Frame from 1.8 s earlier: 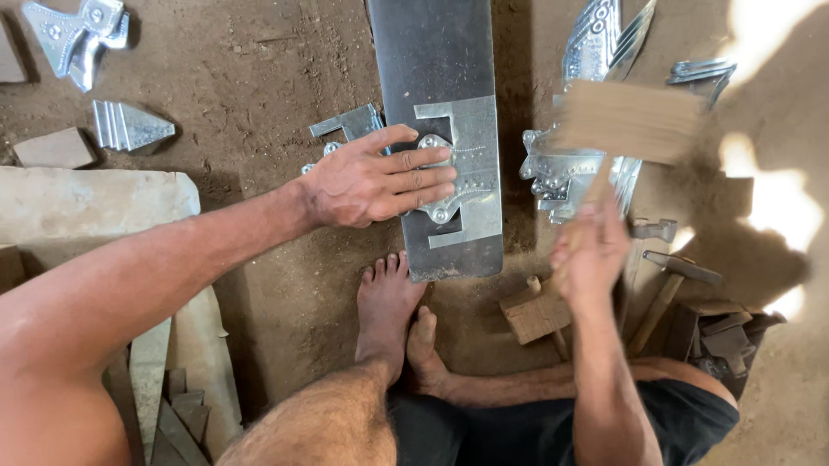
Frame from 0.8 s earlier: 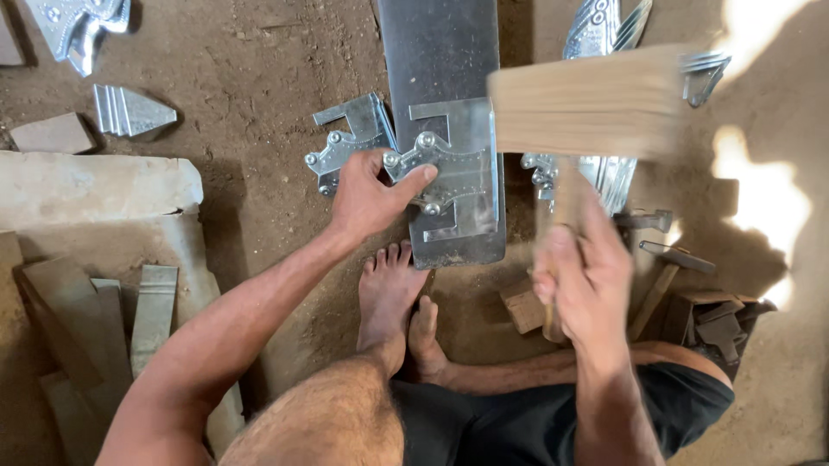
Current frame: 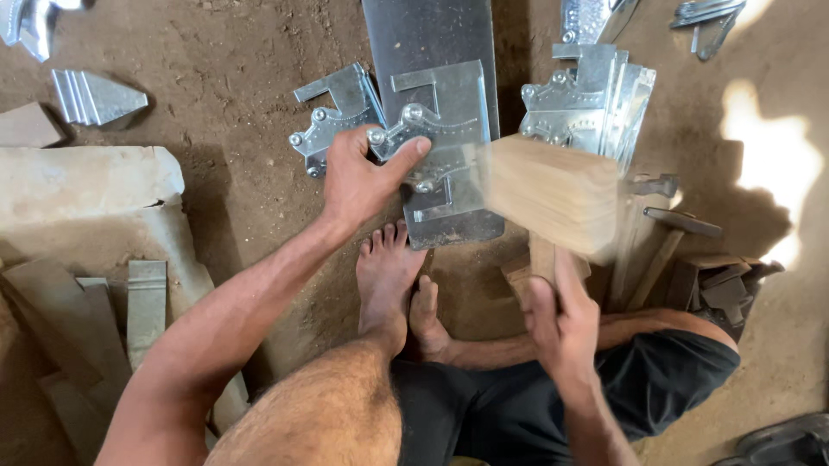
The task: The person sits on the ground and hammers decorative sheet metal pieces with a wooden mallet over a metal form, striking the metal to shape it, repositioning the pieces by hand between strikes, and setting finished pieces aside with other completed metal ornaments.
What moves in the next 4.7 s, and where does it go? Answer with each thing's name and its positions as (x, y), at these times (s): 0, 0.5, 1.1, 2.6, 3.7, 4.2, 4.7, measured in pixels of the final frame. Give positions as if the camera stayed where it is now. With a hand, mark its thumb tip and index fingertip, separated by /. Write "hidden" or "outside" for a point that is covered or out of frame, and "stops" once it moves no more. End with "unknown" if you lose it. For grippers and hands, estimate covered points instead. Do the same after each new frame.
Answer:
large wooden mallet: (549, 194) (659, 162) (643, 201) (520, 268) (624, 185) (563, 107) (570, 188)
embossed crown-shaped sheet metal piece: (438, 140) (442, 143) (439, 143) (332, 137) (336, 112) stops
embossed crown-shaped sheet metal piece: (570, 111) (570, 111) (570, 111) (570, 111) (432, 145) (431, 157) (428, 161)
left hand: (423, 145)/(407, 158) (423, 141)/(407, 160) (427, 143)/(408, 158) (319, 147)/(306, 138) (420, 150)/(425, 152) (420, 161)/(418, 152) (418, 165)/(422, 171)
right hand: (537, 290)/(557, 239) (583, 238)/(616, 185) (575, 261)/(565, 271) (526, 340)/(528, 314) (554, 267)/(561, 227) (541, 234)/(538, 204) (552, 269)/(546, 234)

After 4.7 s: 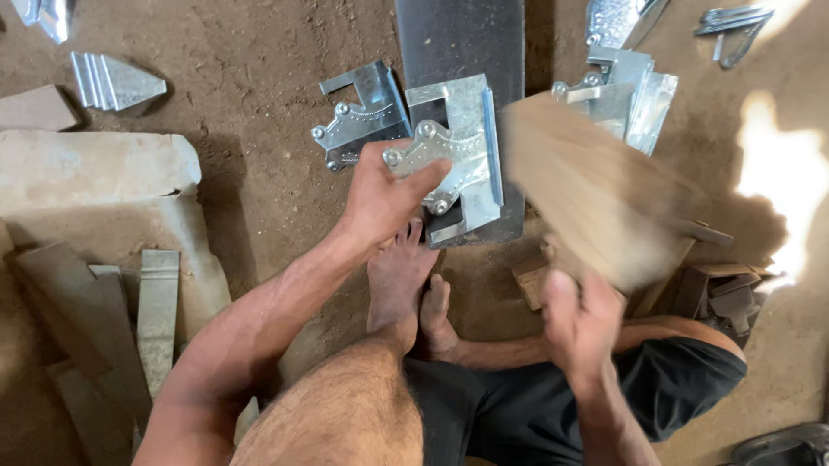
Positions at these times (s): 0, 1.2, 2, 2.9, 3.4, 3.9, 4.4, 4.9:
large wooden mallet: (598, 194) (567, 157) (686, 256) (703, 189) (594, 157) (704, 141) (706, 81) (618, 135)
embossed crown-shaped sheet metal piece: (451, 160) (450, 163) (446, 162) (459, 140) (490, 129) (485, 128) (485, 126) (476, 132)
left hand: (443, 165)/(445, 170) (437, 171)/(442, 162) (439, 168)/(443, 164) (451, 159)/(454, 142) (443, 159)/(492, 144) (442, 156)/(489, 142) (441, 155)/(484, 142) (454, 141)/(438, 152)
right hand: (577, 274)/(570, 239) (574, 257)/(561, 231) (592, 301)/(571, 283) (639, 267)/(601, 268) (590, 230)/(559, 232) (638, 212)/(605, 202) (638, 155)/(598, 153) (580, 236)/(599, 188)

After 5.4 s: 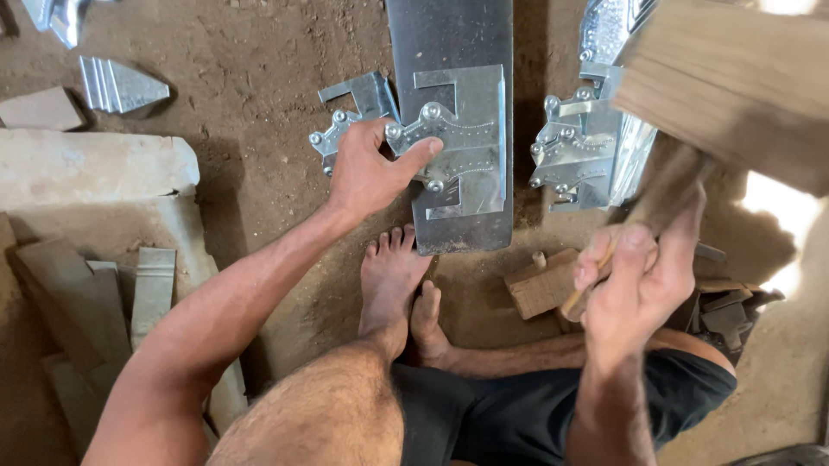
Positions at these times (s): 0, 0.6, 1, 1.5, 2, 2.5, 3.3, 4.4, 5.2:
large wooden mallet: (728, 93) (687, 225) (556, 157) (674, 153) (576, 171) (549, 213) (509, 283) (590, 224) (556, 192)
embossed crown-shaped sheet metal piece: (456, 142) (454, 144) (452, 143) (454, 142) (454, 144) (452, 145) (370, 137) hidden hidden
embossed crown-shaped sheet metal piece: (579, 149) (579, 149) (579, 149) (579, 149) (579, 149) (579, 149) (579, 149) (424, 151) (435, 160)
left hand: (440, 143)/(416, 148) (438, 143)/(414, 156) (438, 144)/(421, 151) (440, 141)/(421, 154) (440, 140)/(420, 150) (438, 145)/(416, 161) (372, 157)/(333, 108) (414, 142)/(410, 140) (430, 160)/(431, 156)
right hand: (629, 211)/(675, 155) (599, 296)/(638, 250) (548, 268)/(577, 228) (583, 241)/(619, 193) (557, 281)/(588, 243) (539, 309)/(563, 278) (519, 355)/(537, 328) (555, 321)/(571, 287) (527, 281)/(543, 260)

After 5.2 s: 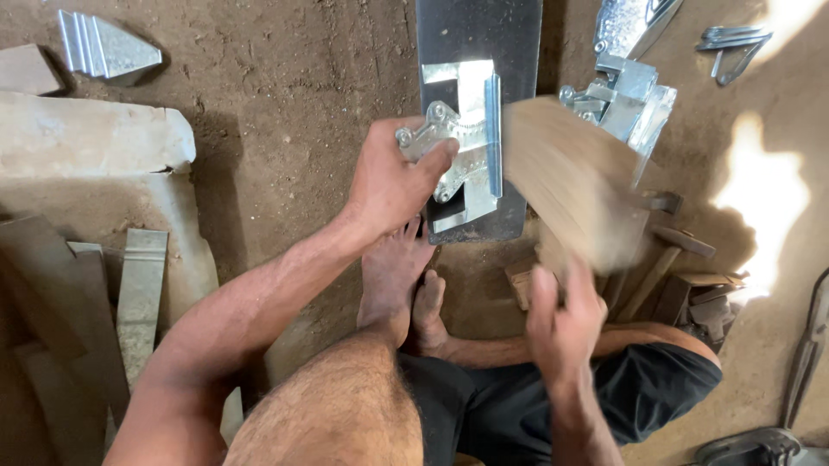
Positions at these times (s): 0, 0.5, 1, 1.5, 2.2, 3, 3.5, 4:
large wooden mallet: (576, 184) (689, 168) (633, 152) (552, 205) (665, 163) (565, 169) (621, 272) (699, 189)
embossed crown-shaped sheet metal piece: (459, 145) (457, 152) (455, 154) (453, 153) (454, 158) (453, 164) (451, 163) (455, 157)
left hand: (450, 145)/(449, 141) (445, 153)/(446, 154) (444, 155)/(445, 157) (442, 160)/(445, 161) (436, 161)/(441, 156) (434, 164)/(439, 163) (430, 164)/(434, 166) (441, 165)/(443, 155)
right hand: (543, 272)/(558, 251) (603, 253)/(615, 210) (578, 264)/(585, 225) (548, 306)/(553, 279) (589, 263)/(585, 227) (557, 278)/(556, 249) (574, 315)/(567, 298) (634, 290)/(608, 260)

